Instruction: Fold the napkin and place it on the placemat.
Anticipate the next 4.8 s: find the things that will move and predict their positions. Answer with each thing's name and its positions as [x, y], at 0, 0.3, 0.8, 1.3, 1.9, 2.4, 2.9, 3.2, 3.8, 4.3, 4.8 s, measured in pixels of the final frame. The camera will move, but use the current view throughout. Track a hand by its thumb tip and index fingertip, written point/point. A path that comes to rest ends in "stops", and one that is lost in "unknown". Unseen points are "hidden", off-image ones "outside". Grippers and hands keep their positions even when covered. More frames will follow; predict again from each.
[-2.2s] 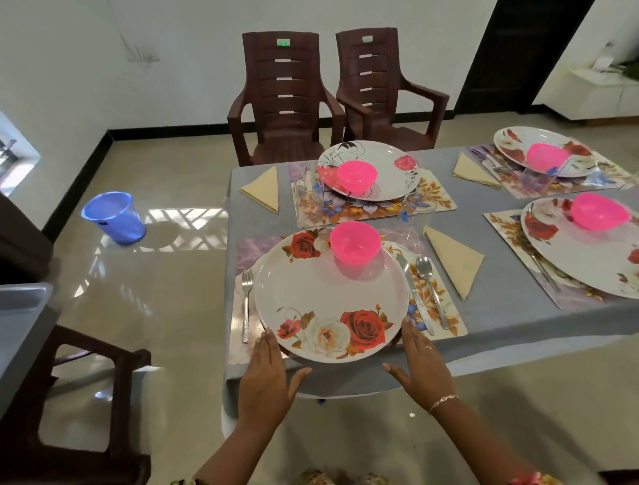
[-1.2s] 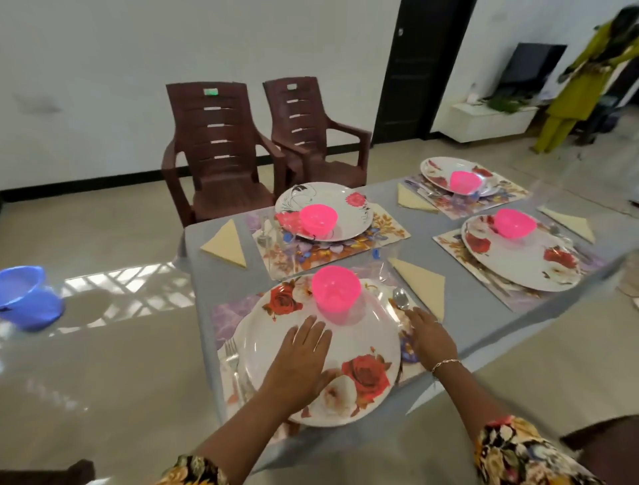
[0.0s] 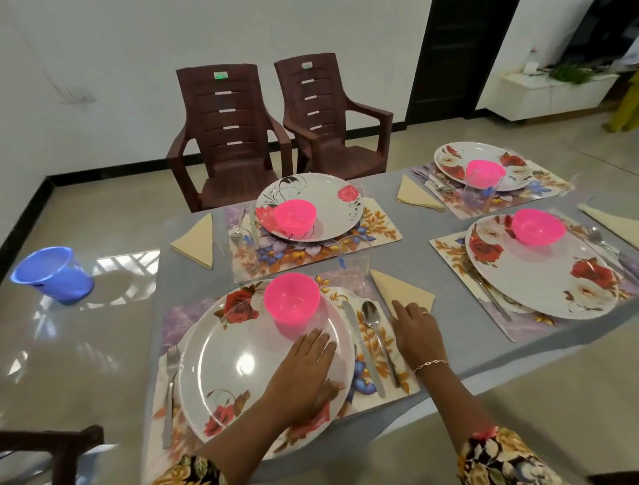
left hand: [346, 372]/[340, 328] [272, 381]/[266, 365] [69, 366]/[85, 364] [111, 253]/[124, 251] [169, 181]/[187, 179] [216, 166]/[230, 171] [273, 160]/[300, 174] [289, 166]/[327, 178] [295, 176]/[313, 197] [301, 181]/[319, 202] [356, 196]/[361, 200]
right hand: [395, 328]/[397, 314] [298, 336]/[303, 323] [116, 344]/[144, 333] [148, 244]/[164, 242] [207, 192]/[214, 190] [227, 189]/[236, 195] [254, 201]/[260, 201] [264, 197]/[269, 203] [280, 179]/[282, 197] [285, 185]/[279, 212] [298, 159]/[308, 203]

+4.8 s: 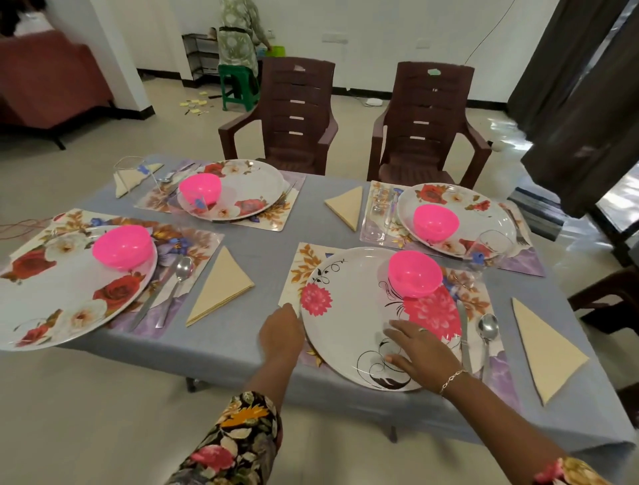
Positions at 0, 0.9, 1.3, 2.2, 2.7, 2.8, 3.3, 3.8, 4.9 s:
white plate with pink flowers and black swirls: [379, 317] [378, 318] [377, 316] [380, 317] [380, 321] [380, 321] [381, 324] [385, 324] [184, 269]
white plate with red roses: [68, 286] [68, 286] [68, 286] [68, 286] [68, 286] [68, 286] [68, 286] [68, 286] [52, 284]
steel fork: [291, 314] [289, 289] [292, 287] [288, 307] stops
left hand: [301, 311]/[292, 315] [287, 307]/[283, 304] [301, 318]/[293, 308] [347, 374]/[300, 322] [343, 378]/[306, 338] [342, 380]/[307, 337] [342, 376]/[307, 334] [338, 371]/[305, 332] [21, 359]/[8, 328]
right hand: [389, 358]/[381, 322] [411, 355]/[414, 347] [477, 403]/[476, 364] [449, 377]/[453, 371] [442, 390]/[456, 396] [448, 429]/[458, 399] [432, 381]/[454, 405] [443, 395]/[448, 388] [113, 310]/[100, 301]

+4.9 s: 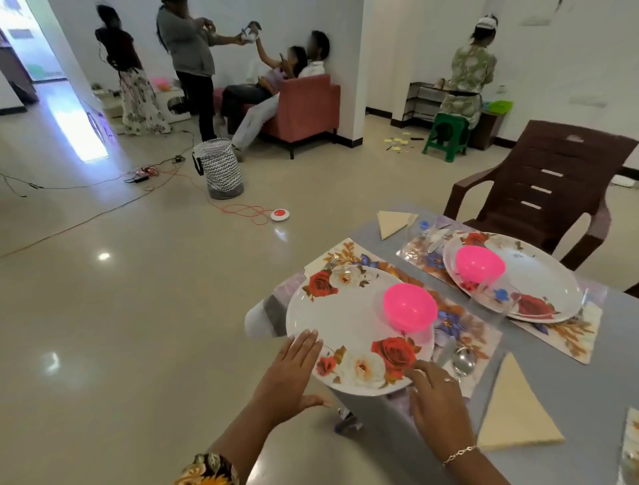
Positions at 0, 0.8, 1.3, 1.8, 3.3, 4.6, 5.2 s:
white plate with red roses: [360, 329] [355, 323] [353, 324] [353, 324] [348, 321] [370, 305] [369, 308]
steel fork: hidden [325, 262] [321, 263] [328, 264] [316, 271] stops
left hand: [334, 400]/[315, 350] [299, 304]/[303, 285] [297, 279]/[311, 276] [298, 284]/[306, 282] [296, 350]/[319, 324] [319, 315]/[316, 292] [317, 319]/[299, 315]
right hand: [415, 392]/[405, 374] [366, 361]/[365, 349] [321, 281]/[321, 261] [310, 278]/[322, 266] [335, 359]/[350, 355] [359, 347]/[397, 355] [366, 362]/[384, 402]

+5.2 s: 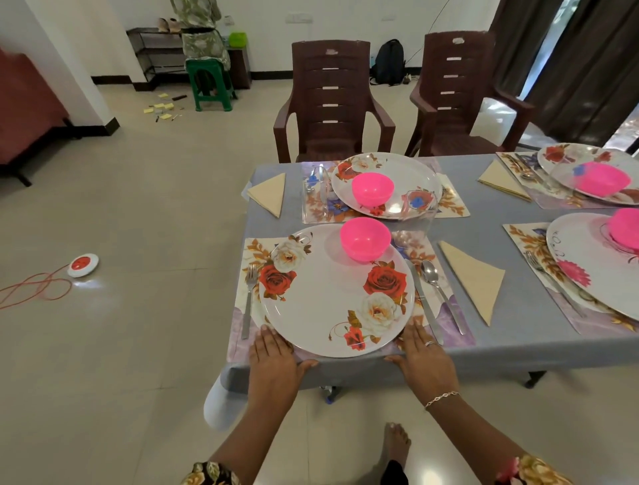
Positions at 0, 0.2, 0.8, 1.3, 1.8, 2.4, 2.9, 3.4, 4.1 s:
left hand: [309, 346]/[272, 359] [310, 349]/[272, 362] [308, 401]/[272, 371] [271, 421]/[279, 370] [314, 456]/[315, 393] [194, 383]/[177, 343] [151, 320]/[149, 279] [203, 235]/[209, 211] [291, 174]/[301, 174]
right hand: [389, 342]/[410, 355] [386, 352]/[410, 358] [400, 398]/[408, 358] [413, 421]/[407, 363] [444, 436]/[433, 369] [286, 375]/[280, 322] [233, 316]/[245, 284] [245, 242]/[256, 225] [277, 213]/[279, 213]

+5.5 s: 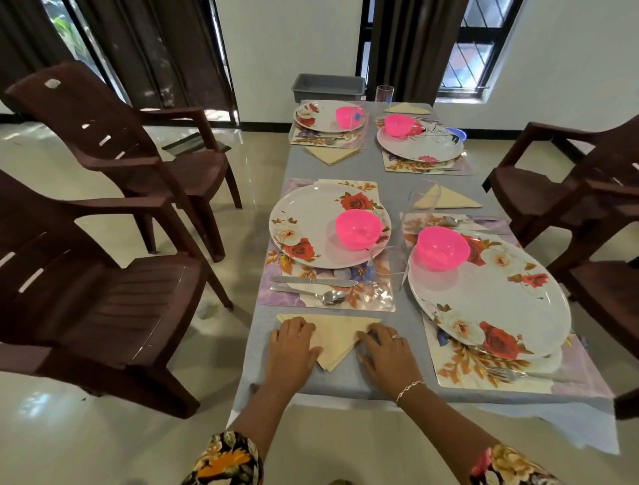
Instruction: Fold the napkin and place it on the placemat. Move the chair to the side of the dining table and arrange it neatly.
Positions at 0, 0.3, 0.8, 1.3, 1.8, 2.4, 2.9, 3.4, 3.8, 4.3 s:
brown plastic armchair: [75, 290] [75, 290] [75, 290] [75, 290] [75, 290] [75, 290] [75, 290] [85, 272] [82, 264] [75, 289]
left hand: [320, 373]/[314, 345] [321, 366]/[302, 357] outside outside unknown
right hand: [363, 373]/[362, 348] [391, 416]/[383, 381] unknown

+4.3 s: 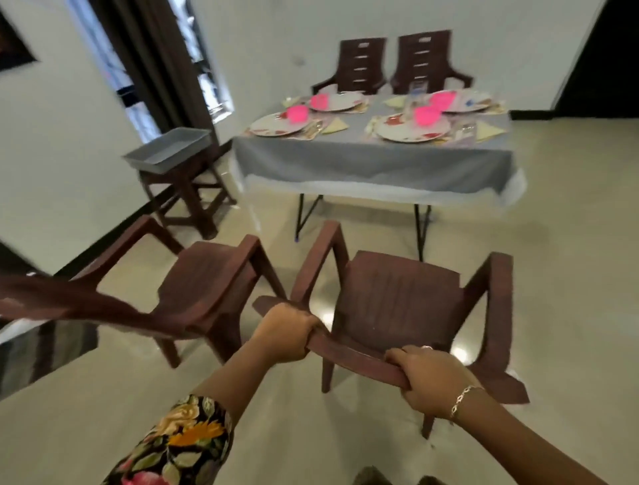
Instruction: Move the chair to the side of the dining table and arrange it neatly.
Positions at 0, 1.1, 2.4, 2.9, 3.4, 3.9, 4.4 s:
brown plastic armchair: [394, 320] [396, 307] [397, 254] [402, 248] [405, 241] stops
left hand: [306, 347]/[314, 340] [322, 322]/[319, 322] [344, 226]/[342, 228] [349, 212]/[348, 215] [355, 200]/[352, 204] [371, 197]/[370, 199] [372, 198]/[373, 198]
right hand: [399, 378]/[382, 352] [410, 354]/[413, 345] [405, 237]/[407, 234] [411, 223]/[413, 221] [415, 213]/[419, 212] [437, 215]/[443, 209] [434, 215]/[440, 207]

